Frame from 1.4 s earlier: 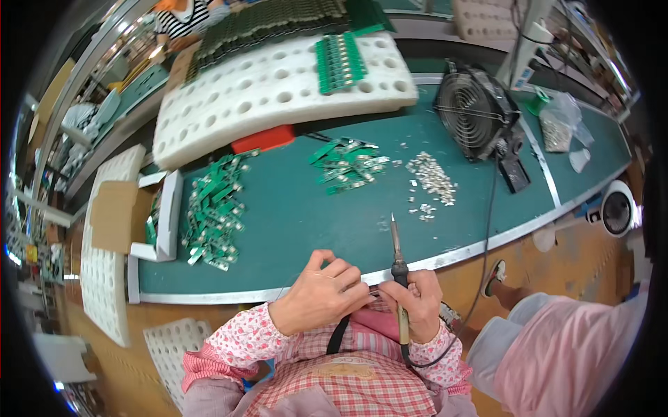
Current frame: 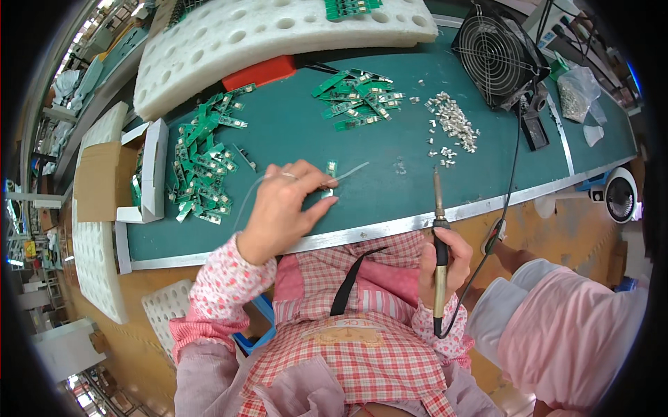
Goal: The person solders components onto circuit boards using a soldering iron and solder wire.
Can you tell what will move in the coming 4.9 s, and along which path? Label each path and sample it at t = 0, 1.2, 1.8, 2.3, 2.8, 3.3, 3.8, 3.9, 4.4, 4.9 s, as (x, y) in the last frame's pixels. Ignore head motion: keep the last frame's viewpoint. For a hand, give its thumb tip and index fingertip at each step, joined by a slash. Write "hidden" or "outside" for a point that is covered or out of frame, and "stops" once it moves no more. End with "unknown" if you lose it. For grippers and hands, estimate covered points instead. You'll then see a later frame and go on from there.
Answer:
soldering iron: (440, 248) (389, 250) (379, 259) (406, 262) (433, 263) (386, 245) (384, 246) (383, 245) (370, 254) (366, 257)
solder wire: (273, 175) (267, 207) (279, 190) (279, 187) (277, 163) (267, 191) (268, 192) (268, 191) (269, 193) (280, 168)
small green circuit board: (331, 176) (341, 187) (340, 186) (339, 187) (333, 183) (336, 190) stops
left hand: (329, 202)/(331, 184) (319, 225)/(308, 228) (328, 202)/(332, 195) (326, 202)/(331, 194) (327, 189)/(325, 178) (323, 200)/(313, 205) (320, 204)/(312, 211) (320, 203)/(312, 210) (321, 204)/(314, 210) (331, 186)/(333, 179)
right hand: (420, 243)/(434, 231) (377, 248)/(385, 240) (365, 257)/(373, 249) (396, 260)/(404, 253) (424, 258)/(433, 253) (373, 241)/(382, 234) (372, 241)/(382, 236) (369, 241)/(381, 237) (354, 246)/(365, 241) (351, 247)/(360, 243)

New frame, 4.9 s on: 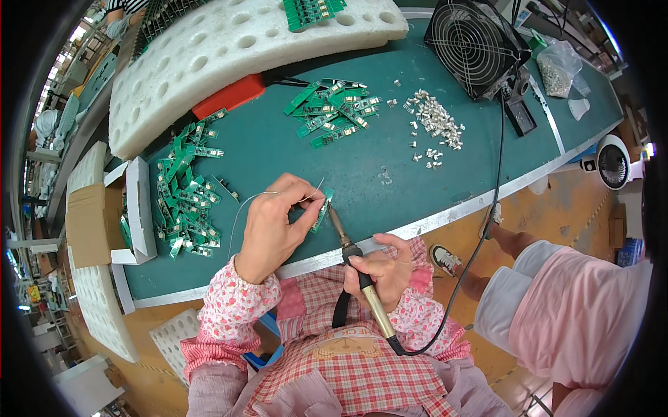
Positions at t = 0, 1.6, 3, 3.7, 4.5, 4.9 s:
soldering iron: (361, 272) (415, 191) (444, 204) (437, 213) (438, 204) (436, 214)
solder wire: (263, 193) (270, 190) (294, 192) (323, 198) (324, 205) (325, 209)
small green circuit board: (322, 211) (312, 214) (331, 207) (369, 217) (373, 220) (371, 225)
left hand: (317, 205)/(318, 197) (315, 221)/(315, 209) (344, 217)/(348, 200) (383, 222)/(382, 199) (387, 221)/(386, 202) (389, 228)/(386, 208)
right hand: (345, 264)/(353, 259) (404, 196)/(401, 182) (439, 208)/(438, 188) (402, 212)/(425, 194) (407, 203)/(423, 183) (404, 215)/(423, 199)

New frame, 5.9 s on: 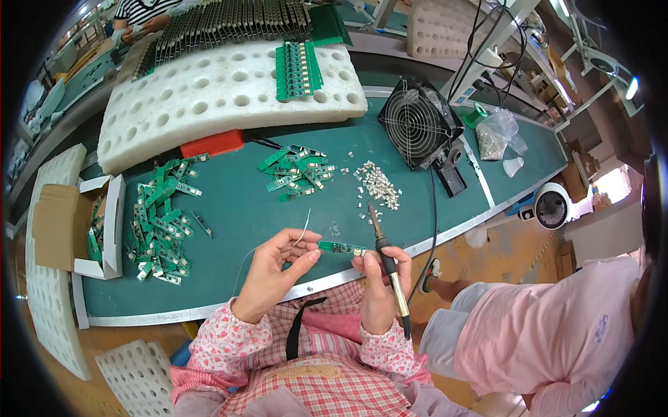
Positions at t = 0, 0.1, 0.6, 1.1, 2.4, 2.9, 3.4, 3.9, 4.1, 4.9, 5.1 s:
soldering iron: (387, 261) (387, 262) (374, 264) (375, 252) (337, 273) (330, 271) (331, 269) (372, 270) (359, 274) (344, 281) (345, 279)
solder wire: (267, 247) (272, 245) (293, 238) (289, 239) (298, 238) (302, 242) (308, 246) (282, 248) (272, 261) stops
small green circuit board: (342, 248) (342, 247) (336, 249) (327, 247) (298, 259) (291, 261) (309, 261) (325, 260) (312, 254) stops
left hand: (316, 255)/(316, 239) (320, 255)/(320, 238) (338, 261)/(335, 239) (335, 257)/(327, 243) (308, 264)/(300, 256) (305, 267)/(297, 259) (313, 268)/(306, 259) (314, 259)/(323, 255) (308, 274)/(319, 269) (312, 277)/(314, 272) (312, 277)/(310, 280)
right hand: (368, 258)/(381, 249) (369, 258)/(383, 249) (353, 259)/(368, 254) (343, 253)/(367, 237) (319, 271)/(328, 265) (316, 271)/(321, 267) (318, 269)/(321, 264) (352, 270)/(362, 259) (340, 273)/(349, 260) (323, 278)/(332, 270) (326, 277)/(334, 270)

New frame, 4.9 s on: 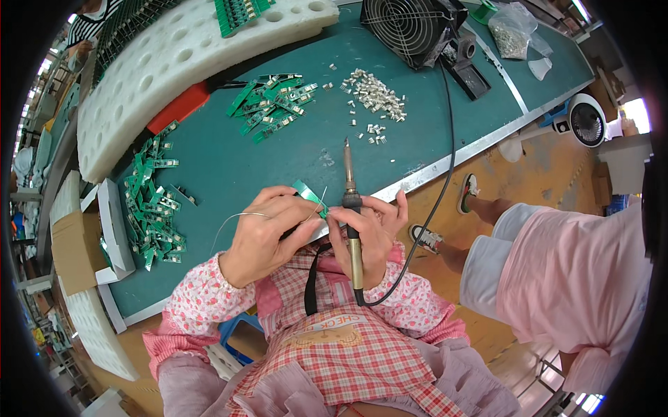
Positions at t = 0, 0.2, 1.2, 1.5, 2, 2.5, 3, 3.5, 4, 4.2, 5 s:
soldering iron: (353, 221) (353, 219) (355, 218) (350, 216) (398, 244) (391, 263) (384, 271) (391, 268) (391, 242) (370, 216) (358, 222)
solder wire: (261, 215) (259, 218) (258, 226) (256, 227) (258, 228) (258, 225) (257, 225) (258, 220) (268, 204) (270, 193) (264, 209)
small green circuit board: (311, 198) (312, 198) (313, 198) (313, 197) (313, 199) (314, 198) (314, 199) (315, 196) (320, 208) (324, 209) (308, 222)
left hand: (311, 223)/(313, 216) (311, 222)/(311, 227) (317, 237)/(309, 239) (315, 236)/(307, 240) (316, 244)/(308, 247) (317, 242)/(309, 247) (318, 243)/(309, 247) (322, 238)/(314, 241) (311, 218)/(316, 207) (313, 213)/(320, 202) (320, 226)/(313, 214)
right hand: (329, 220)/(334, 210) (333, 219)/(336, 210) (335, 222)/(337, 204) (329, 220)/(333, 203) (380, 246)/(384, 231) (383, 261)/(381, 251) (369, 270)/(370, 263) (376, 265)/(374, 259) (374, 242)/(375, 230) (348, 226)/(354, 205) (336, 221)/(343, 212)

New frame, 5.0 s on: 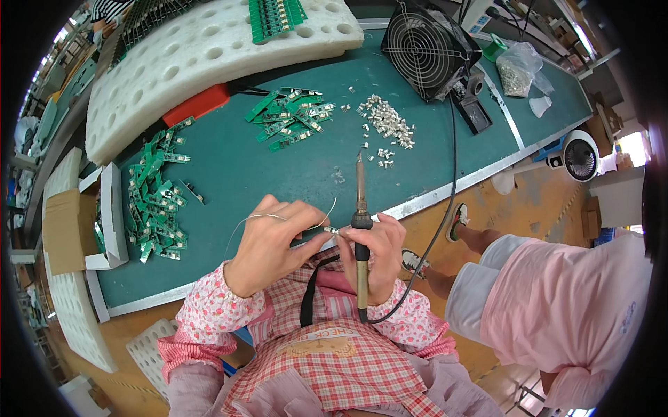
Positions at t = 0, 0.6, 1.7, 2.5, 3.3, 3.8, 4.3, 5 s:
soldering iron: (361, 238) (354, 254) (345, 256) (408, 268) (397, 281) (397, 266) (395, 266) (419, 248)
solder wire: (273, 216) (256, 245) (248, 242) (238, 252) (243, 252) (242, 261) (243, 261) (254, 225)
small green circuit board: (314, 234) (318, 249) (301, 254) (283, 228) (287, 226) (291, 234) (292, 234) (300, 214)
left hand: (325, 238)/(321, 226) (313, 252)/(313, 242) (304, 256)/(307, 246) (290, 236)/(298, 238) (291, 236)/(300, 237) (296, 245)/(304, 247) (298, 247)/(302, 247) (307, 229)/(310, 225)
right hand: (340, 235)/(350, 227) (333, 258)/(335, 250) (325, 260)/(328, 249) (411, 275)/(407, 257) (398, 286)/(397, 272) (393, 266)/(393, 257) (388, 268)/(390, 260) (418, 251)/(418, 239)

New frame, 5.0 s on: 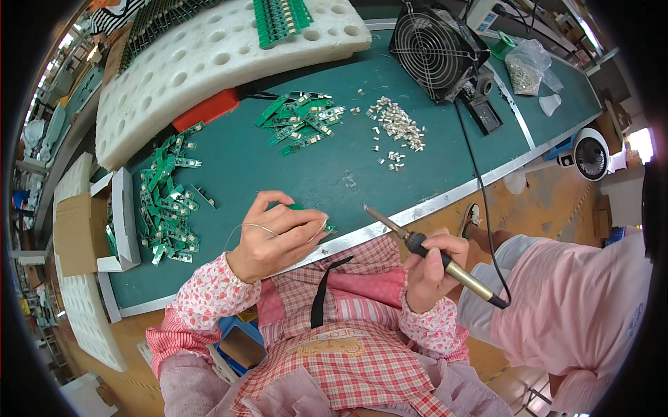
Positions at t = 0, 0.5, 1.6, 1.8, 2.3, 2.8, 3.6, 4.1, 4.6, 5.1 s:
soldering iron: (430, 251) (370, 231) (417, 241) (418, 239) (422, 240) (439, 243) (425, 256) (413, 242) (399, 236) (413, 270)
solder wire: (265, 228) (270, 241) (279, 246) (280, 246) (277, 246) (288, 219) (281, 240) (285, 217) (289, 246) (289, 247)
small green circuit board: (311, 217) (331, 221) (331, 222) (331, 222) (331, 223) (338, 229) (331, 219) (328, 219) (332, 231) (336, 228)
left hand: (319, 232)/(320, 228) (323, 255)/(324, 240) (330, 255)/(320, 262) (332, 256)/(321, 261) (331, 256)/(319, 263) (328, 235)/(330, 230) (332, 240)/(323, 246) (328, 222)/(327, 214) (329, 239)/(337, 230) (337, 244)/(332, 240)
right hand: (429, 254)/(429, 243) (350, 242)/(356, 220) (414, 234)/(411, 232) (416, 231)/(411, 229) (418, 234)/(414, 232) (440, 237)/(435, 232) (421, 258)/(423, 247) (391, 248)/(402, 230) (376, 241)/(383, 226) (400, 266)/(403, 258)

